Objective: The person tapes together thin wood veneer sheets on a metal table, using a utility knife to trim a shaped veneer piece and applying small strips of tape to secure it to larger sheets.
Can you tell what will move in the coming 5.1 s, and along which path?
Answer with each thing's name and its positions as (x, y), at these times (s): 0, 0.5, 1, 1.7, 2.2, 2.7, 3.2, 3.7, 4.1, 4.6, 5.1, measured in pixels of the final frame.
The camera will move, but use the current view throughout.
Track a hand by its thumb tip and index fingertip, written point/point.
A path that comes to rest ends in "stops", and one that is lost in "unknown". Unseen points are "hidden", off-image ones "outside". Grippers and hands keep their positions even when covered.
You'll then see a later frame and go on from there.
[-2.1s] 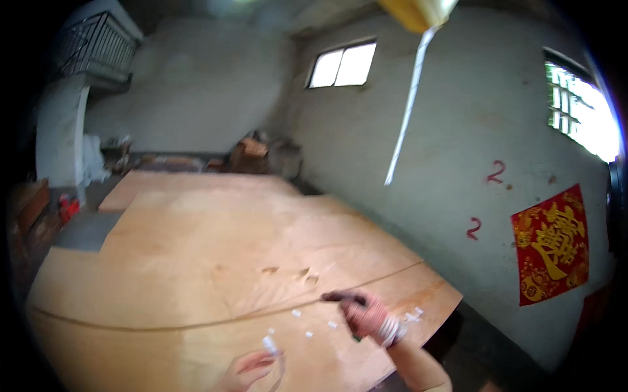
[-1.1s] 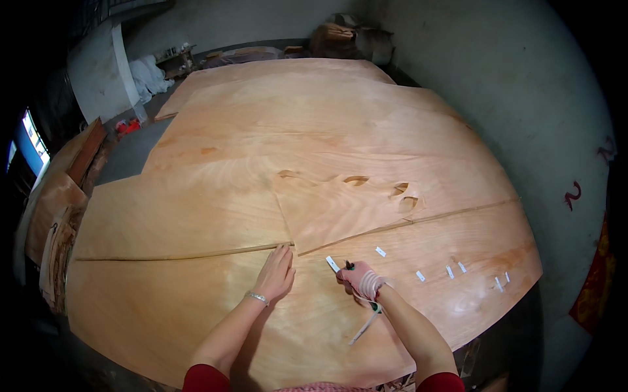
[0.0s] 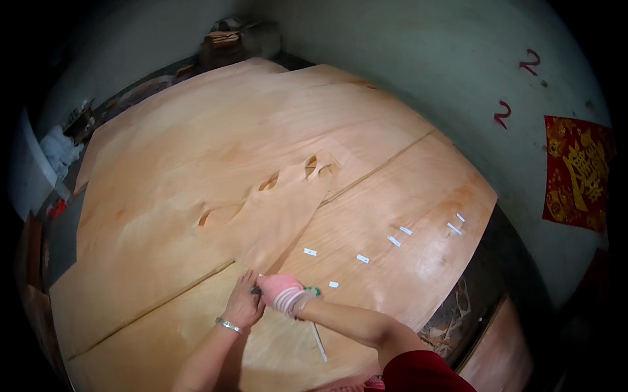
utility knife with green handle: (285, 291) (295, 351) outside outside outside hidden (98, 390) (76, 362) (80, 354) (73, 352) hidden
long white tape strip: (319, 341) outside outside outside outside hidden outside (86, 383) (80, 358) (76, 365) hidden
left hand: (267, 300)/(265, 280) (261, 329)/(270, 317) outside outside outside outside/(83, 383) (83, 378)/(82, 374) (87, 385)/(86, 380) (68, 357)/(66, 350) (74, 350)/(70, 339) (73, 347)/(68, 336)
right hand: (261, 290)/(266, 286) (282, 365)/(270, 358) outside outside outside unknown

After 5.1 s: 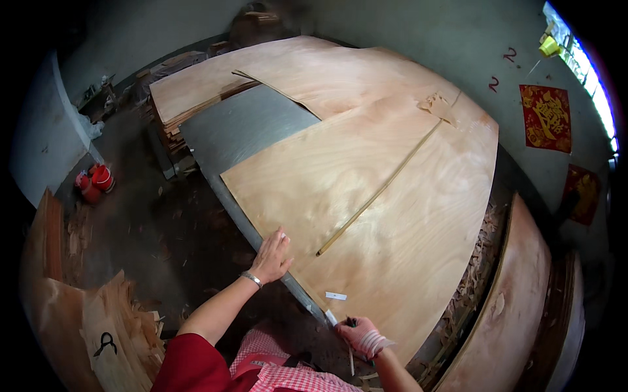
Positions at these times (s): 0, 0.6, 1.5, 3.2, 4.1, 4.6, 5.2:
utility knife with green handle: (351, 323) (346, 345) (321, 237) (408, 343) (429, 375) outside outside
long thin bamboo stick: (391, 179) (391, 179) (391, 139) (450, 261) (452, 316) hidden hidden
large taped veneer sheet: (378, 201) (378, 201) (378, 201) (430, 210) (458, 246) (485, 293) (508, 321)
long white tape strip: (343, 343) (326, 341) hidden hidden hidden hidden hidden
left hand: (290, 259)/(286, 238) (306, 340)/(319, 332) (241, 198)/(228, 179) (438, 295)/(437, 291) (406, 383)/(407, 378) outside (420, 356)/(419, 357)
right hand: (337, 326)/(338, 330) (335, 340)/(336, 346) (311, 235)/(322, 236) (400, 344)/(401, 341) (423, 365)/(420, 366) outside outside

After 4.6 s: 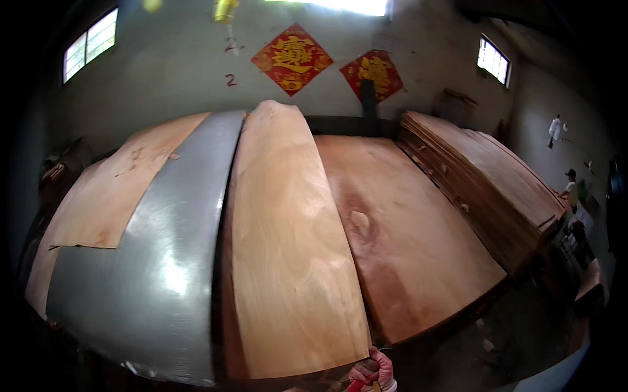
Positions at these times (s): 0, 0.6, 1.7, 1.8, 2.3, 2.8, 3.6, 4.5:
utility knife with green handle: (367, 377) (472, 313) (499, 280) (496, 284) hidden hidden hidden hidden
large taped veneer sheet: (289, 240) (389, 216) (437, 218) (434, 219) (428, 238) (424, 267) (434, 278) (427, 253)
left hand: outside (308, 334)/(312, 334) (374, 315)/(371, 312) (386, 320)/(383, 318) (396, 336)/(392, 336) (392, 353)/(393, 354) (376, 357)/(367, 362) (409, 339)/(395, 345)
right hand: (373, 348)/(371, 351) (474, 298)/(474, 302) (496, 279)/(497, 280) (493, 283)/(495, 283) (490, 291)/(491, 290) (489, 295)/(490, 294) (492, 297)/(492, 297) (505, 299)/(504, 306)

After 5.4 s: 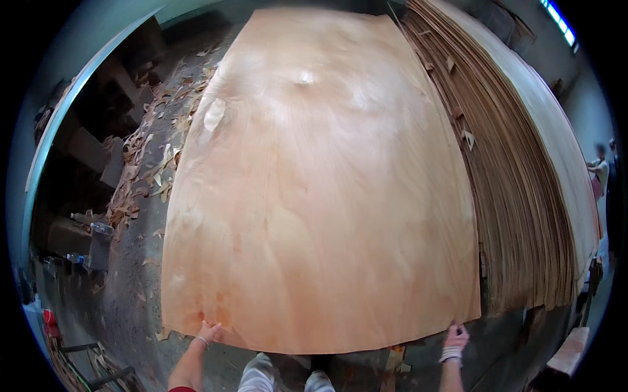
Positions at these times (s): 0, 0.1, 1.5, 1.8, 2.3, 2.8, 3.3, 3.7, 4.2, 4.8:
utility knife with green handle: (458, 332) (424, 329) hidden hidden hidden hidden hidden hidden hidden hidden
long thin bamboo stick: (444, 196) (404, 160) (331, 182) (318, 187) (288, 189) (316, 159) (333, 82) (314, 113) (322, 148) hidden
large taped veneer sheet: (319, 181) (303, 176) (308, 147) stops
left hand: (218, 323)/(217, 327) (217, 329)/(213, 329) (333, 303)/(329, 302) (336, 312)/(336, 317) (332, 332)/(329, 337) (346, 332)/(344, 323) (232, 340)/(238, 338) (213, 351)/(216, 351) (226, 363)/(230, 367) (170, 369)/(174, 371)
right hand: (453, 323)/(450, 326) (418, 322)/(415, 323) outside outside outside outside (367, 229)/(368, 243) (349, 309)/(350, 321) outside unknown

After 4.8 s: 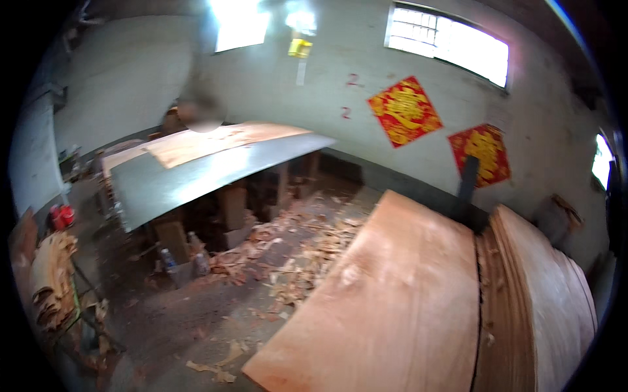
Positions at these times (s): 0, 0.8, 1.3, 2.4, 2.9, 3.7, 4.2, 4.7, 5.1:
utility knife with green handle: hidden hidden hidden (253, 163) (227, 156) (235, 156) (234, 151) (237, 146) (226, 148)
long thin bamboo stick: hidden hidden hidden (249, 138) (238, 141) (242, 139) (243, 133) (244, 123) (234, 125)
large veneer sheet with a hole: (221, 140) (221, 140) (221, 140) (202, 165) (205, 157) (203, 176) (207, 171) (204, 169) (197, 172)
left hand: outside (156, 331)/(158, 333) (166, 206)/(170, 209) (168, 174)/(162, 171) (157, 141)/(157, 141) (169, 170)/(167, 172) (167, 153)/(165, 155) (164, 169)/(159, 171) (161, 181)/(157, 181)

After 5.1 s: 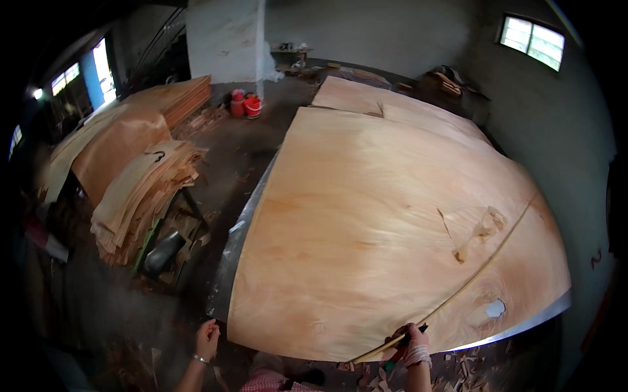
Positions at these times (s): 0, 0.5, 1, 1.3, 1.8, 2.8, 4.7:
utility knife with green handle: (400, 353) (336, 311) (338, 312) (340, 311) (274, 225) (296, 189) (334, 128)
long thin bamboo stick: (481, 269) (460, 264) stops
long white tape strip: (237, 226) (252, 240) (258, 241) (266, 273) (277, 229) (297, 199) (336, 132)
large veneer sheet with a hole: (383, 230) (406, 231) stops
left hand: (217, 331)/(214, 321) (232, 248)/(232, 239) (254, 244)/(253, 244) (238, 273)/(242, 266) (256, 218)/(266, 214) (281, 191)/(291, 181) (309, 128)/(317, 124)
right hand: (409, 324)/(407, 328) (329, 307)/(335, 309) (331, 309)/(338, 311) (335, 309)/(341, 310) (263, 222)/(268, 222) (290, 184)/(289, 188) (333, 121)/(330, 123)

